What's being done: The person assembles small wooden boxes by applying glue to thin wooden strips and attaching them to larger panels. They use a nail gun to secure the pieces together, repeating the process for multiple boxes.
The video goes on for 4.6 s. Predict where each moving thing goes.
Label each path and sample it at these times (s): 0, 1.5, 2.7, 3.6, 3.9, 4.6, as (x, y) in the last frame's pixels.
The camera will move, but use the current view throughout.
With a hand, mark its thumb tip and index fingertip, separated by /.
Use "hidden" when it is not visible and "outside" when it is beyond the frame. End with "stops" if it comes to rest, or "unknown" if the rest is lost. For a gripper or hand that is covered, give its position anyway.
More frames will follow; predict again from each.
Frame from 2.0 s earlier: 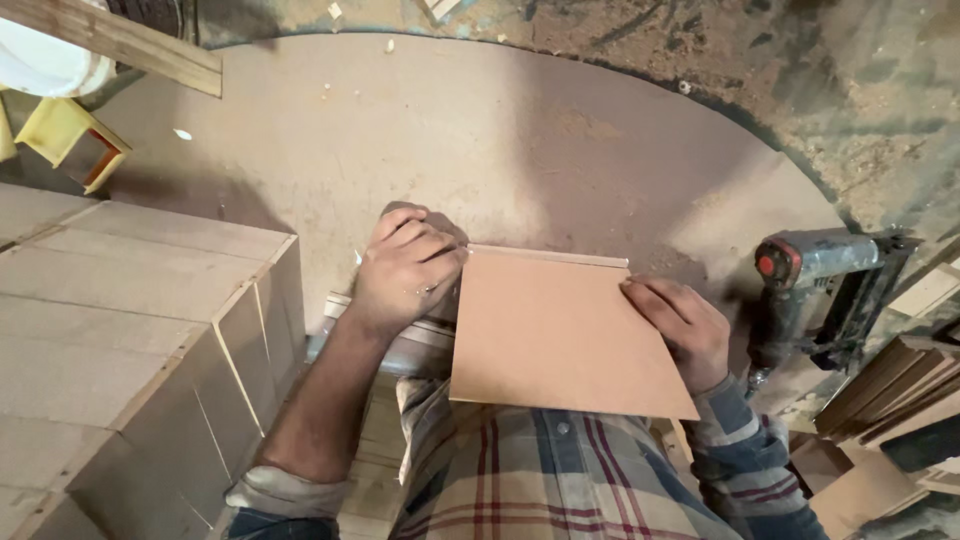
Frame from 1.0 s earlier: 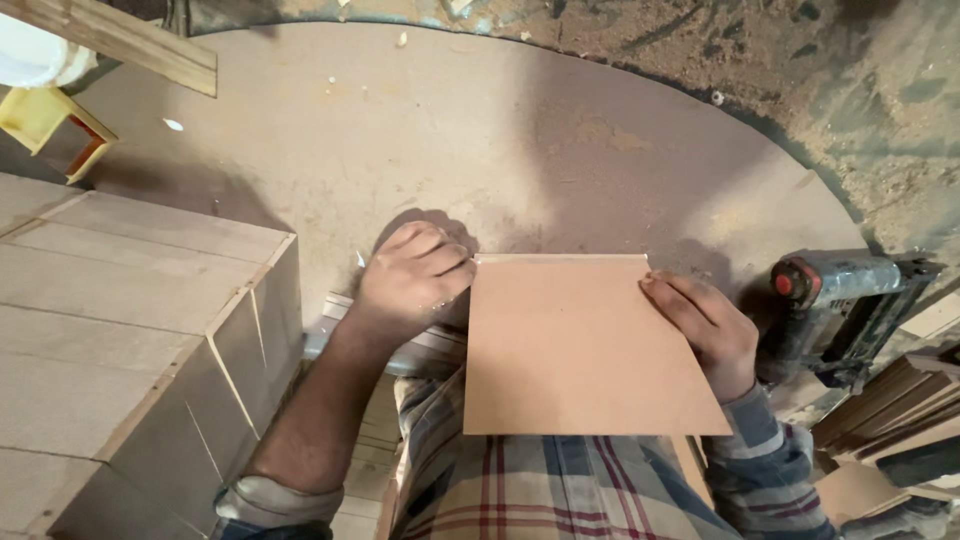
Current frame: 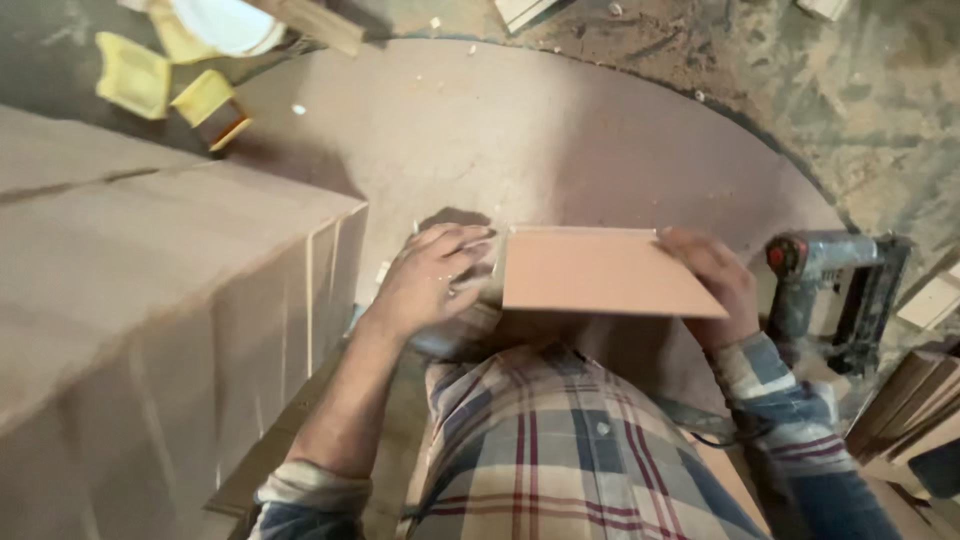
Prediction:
square panel with wooden edging (small box): (600, 272) (577, 417) (563, 371) (668, 340) stops
black smartphone: (939, 468) (939, 468) (939, 468) outside outside (493, 316)
grooved wooden strip: hidden (559, 352) (559, 319) (626, 285) stops
left hand: (471, 290)/(480, 256) (507, 337)/(500, 308) (497, 289)/(510, 280) (471, 296)/(470, 282) (482, 315)/(486, 304) (512, 307)/(524, 279)
right hand: (676, 277)/(667, 247) (673, 441)/(622, 420) (636, 401)/(589, 381) outside outside (554, 314)/(533, 235)

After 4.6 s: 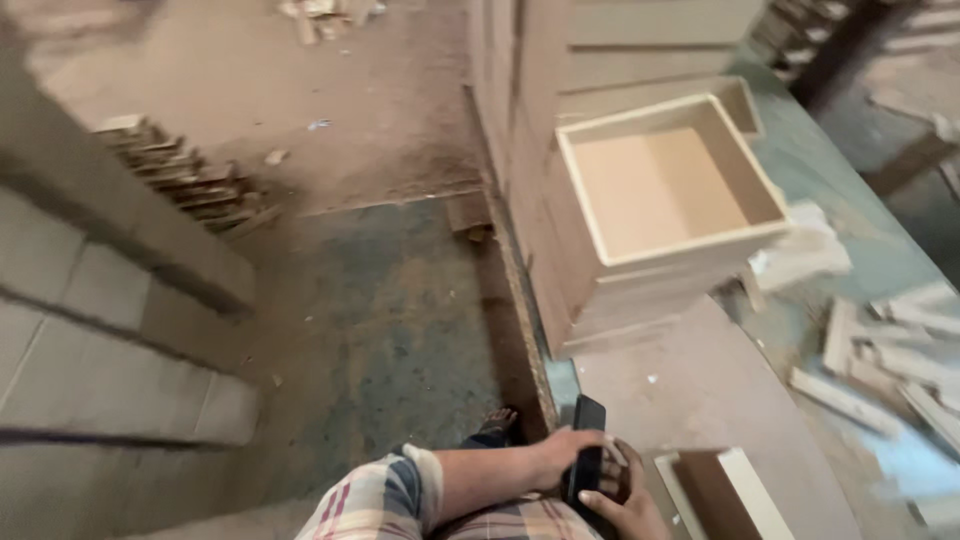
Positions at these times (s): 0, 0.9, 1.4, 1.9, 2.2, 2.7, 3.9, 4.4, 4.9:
black smartphone: (585, 445) (446, 455) hidden hidden hidden hidden hidden hidden hidden
grooved wooden side strip: hidden hidden hidden hidden hidden (735, 257) (571, 381) (613, 379) (621, 388)
left hand: (607, 450)/(608, 455) (467, 464)/(461, 457) unknown
right hand: (590, 496)/(616, 451) outside outside outside outside outside outside outside outside

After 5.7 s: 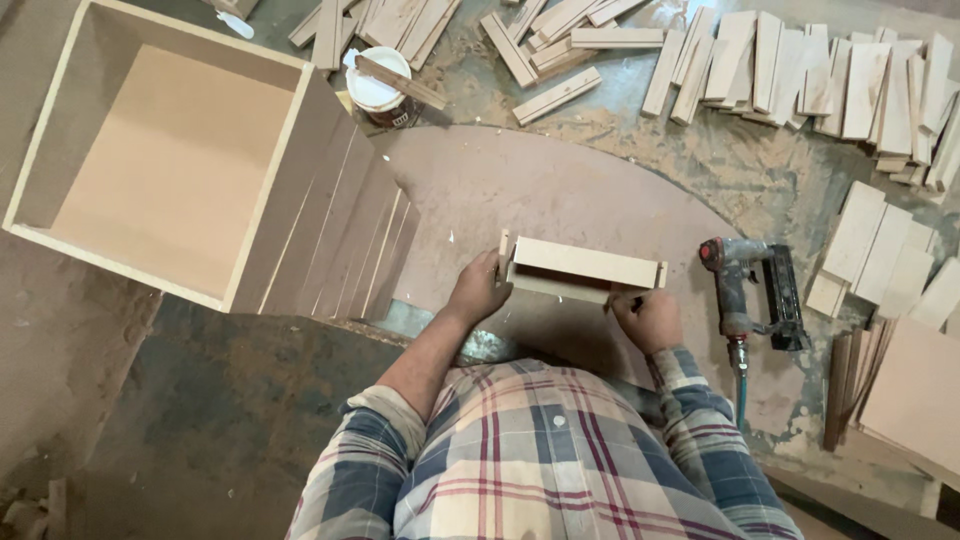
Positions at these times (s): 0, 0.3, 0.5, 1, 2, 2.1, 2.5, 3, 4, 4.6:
square panel with wooden edging (small box): (582, 268) (583, 270) (582, 272) (585, 274) (583, 277) (584, 276) (585, 272) (578, 279) (616, 248) (622, 245)
grooved wooden strip: (559, 288) (559, 288) (559, 288) (559, 295) (559, 299) (560, 298) (560, 294) (573, 309) hidden hidden
grooved wooden side strip: (654, 282) (653, 284) (653, 284) (654, 288) (649, 289) (652, 287) (651, 283) (648, 302) hidden hidden
left hand: (508, 281)/(506, 256) (502, 284)/(511, 248) (498, 287)/(514, 254) (502, 292)/(521, 260) (503, 280)/(519, 262) (503, 282)/(519, 260) (506, 299)/(499, 239) (516, 301)/(527, 288) (583, 323)/(582, 304) (562, 320)/(566, 271)
right hand: (615, 297)/(622, 302) (616, 300)/(622, 307) (613, 303)/(621, 304) (614, 309)/(618, 295) (612, 311)/(616, 296) (611, 311)/(614, 298) (619, 319)/(622, 309) (649, 335)/(651, 304) (627, 314)/(649, 262) (613, 323)/(611, 295)

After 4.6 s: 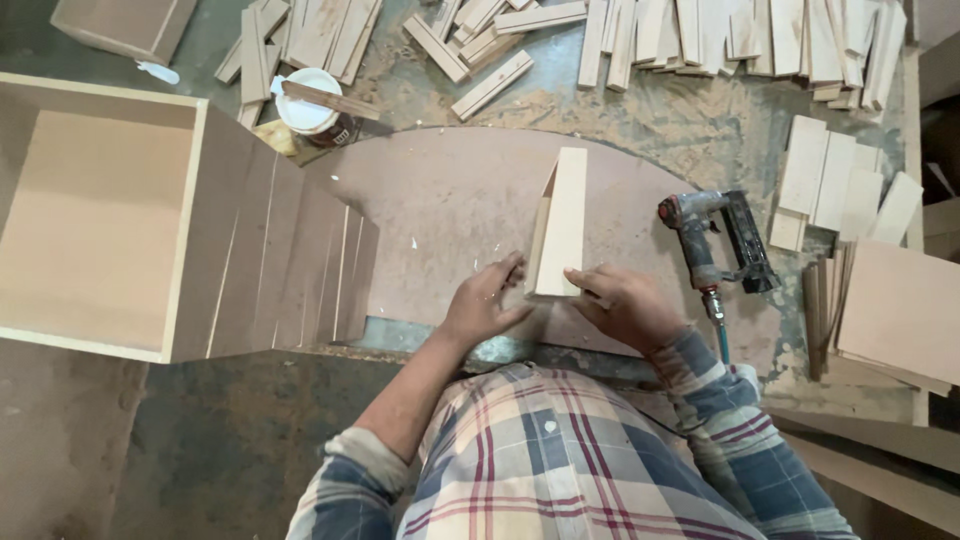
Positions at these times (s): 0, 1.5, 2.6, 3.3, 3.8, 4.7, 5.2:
square panel with wooden edging (small box): (559, 225) (570, 223) (554, 222) (556, 219) (556, 219) (520, 224) (567, 214)
pneumatic nail gun with red cap: (715, 239) (663, 329) (614, 336) (588, 338) (570, 341) (656, 288) (647, 287)
left hand: (527, 306)/(523, 257) (551, 295)/(557, 280) (550, 300)/(556, 284) (551, 294)/(561, 283) (550, 294)/(569, 254) (517, 304)/(485, 230) (546, 316)/(550, 261)
right hand: (574, 301)/(568, 275) (677, 305)/(661, 329) (666, 328)/(666, 380) (659, 326)/(651, 384) (652, 327)/(647, 383) (661, 296)/(695, 272) (572, 275)/(563, 270)

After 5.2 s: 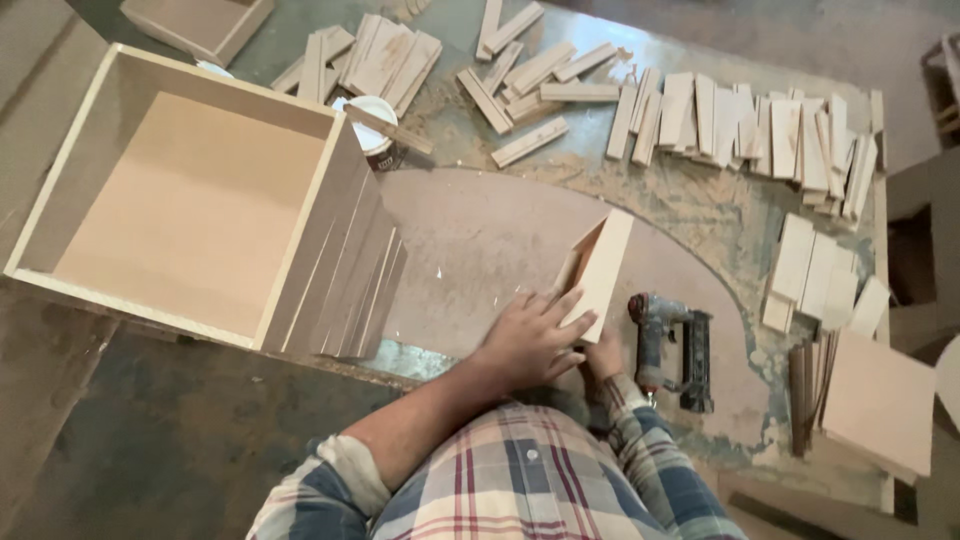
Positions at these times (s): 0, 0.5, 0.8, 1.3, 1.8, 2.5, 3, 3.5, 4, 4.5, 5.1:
square panel with wooden edging (small box): (595, 273) (551, 255) (582, 270) (570, 268) stops
pneumatic nail gun with red cap: (670, 345) (670, 345) (670, 345) (670, 345) (670, 345) (671, 348) (660, 386) (662, 375) (664, 373) (656, 371) (647, 369)
left hand: (582, 360)/(593, 310) (490, 291)/(484, 277) (524, 326)/(529, 314) (561, 350)/(572, 327) (558, 341)/(571, 327) (570, 333)/(568, 333) (572, 335)/(572, 332) (577, 338)/(573, 332) (579, 342)/(577, 331) (575, 335)/(584, 325) (573, 343)/(585, 300)
right hand: (582, 330)/(574, 325) (589, 317)/(598, 301) (599, 332)/(611, 289) (583, 345)/(580, 311) (589, 340)/(579, 312) (631, 366)/(676, 334) (668, 370)/(659, 402) (707, 365)/(684, 417) (705, 363)/(685, 417) (698, 357)/(679, 410) (692, 355)/(673, 404)

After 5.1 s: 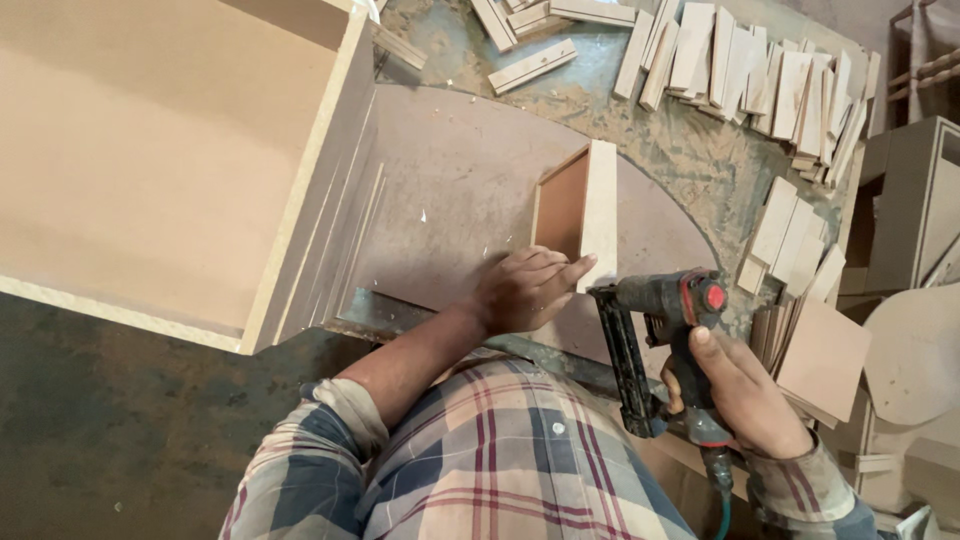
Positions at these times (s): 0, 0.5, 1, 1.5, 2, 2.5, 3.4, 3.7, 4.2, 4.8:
square panel with wooden edging (small box): (579, 212) (580, 211) (579, 209) (525, 219) (562, 247) (571, 191) (563, 213) (567, 210) (573, 209) (556, 203)
pneumatic nail gun with red cap: (660, 341) (661, 337) (660, 335) (689, 329) (631, 310) stops
left hand: (569, 299)/(593, 256) (566, 300)/(590, 253) (568, 297)/(591, 251) (532, 275)/(487, 208) (542, 204)/(579, 195) (547, 270)/(551, 205) (560, 290)/(555, 291) (567, 286)/(563, 287) (571, 284)/(569, 281) (564, 284)/(574, 273)
right hand: (703, 327)/(671, 372) (699, 325)/(666, 369) (694, 324)/(668, 370) (685, 328)/(695, 331) (582, 306)/(606, 264) (552, 262)/(560, 246) (570, 296)/(581, 270) (575, 292)/(583, 272) (578, 287)/(585, 265) (592, 284)/(598, 268)

